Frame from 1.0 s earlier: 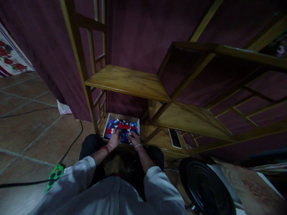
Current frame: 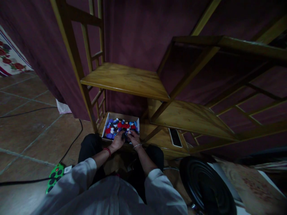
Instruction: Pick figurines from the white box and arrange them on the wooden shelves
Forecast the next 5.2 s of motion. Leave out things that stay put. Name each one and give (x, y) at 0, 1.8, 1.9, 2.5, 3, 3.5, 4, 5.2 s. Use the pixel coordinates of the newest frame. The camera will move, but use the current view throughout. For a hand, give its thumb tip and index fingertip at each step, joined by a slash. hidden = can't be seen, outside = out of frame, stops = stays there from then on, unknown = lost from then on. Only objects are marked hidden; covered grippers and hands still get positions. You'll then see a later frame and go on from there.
small black and white figurine: (125, 136) (124, 132) (125, 132) (124, 133) (123, 133) (123, 133) (123, 129) (124, 131)
right hand: (128, 134)/(128, 131) (127, 132)/(127, 130) (127, 131)/(127, 130) (126, 127)/(127, 127) (126, 127)/(127, 127) (126, 127)/(126, 127) (127, 128)/(127, 126) (127, 130)/(127, 127)

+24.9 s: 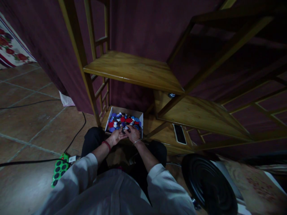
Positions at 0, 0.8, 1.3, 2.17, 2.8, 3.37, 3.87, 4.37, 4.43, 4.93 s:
small black and white figurine: (125, 130) (125, 129) (125, 129) (127, 128) (127, 127) (130, 126) (134, 127) (137, 130) (137, 130) (140, 131)
left hand: (122, 127)/(125, 130) (122, 127)/(124, 130) (122, 127)/(125, 131) (125, 127)/(127, 128) (126, 126)/(128, 126) (129, 125)/(130, 126) (133, 125)/(134, 126) (137, 126)/(138, 126) (138, 126)/(138, 126) (140, 127)/(138, 127)
right hand: (125, 130)/(125, 126) (125, 131)/(124, 127) (125, 131)/(124, 127) (127, 129)/(126, 126) (129, 127)/(129, 123) (131, 127)/(131, 123) (136, 126)/(135, 123) (139, 128)/(138, 125) (140, 129)/(138, 125) (139, 132)/(139, 126)

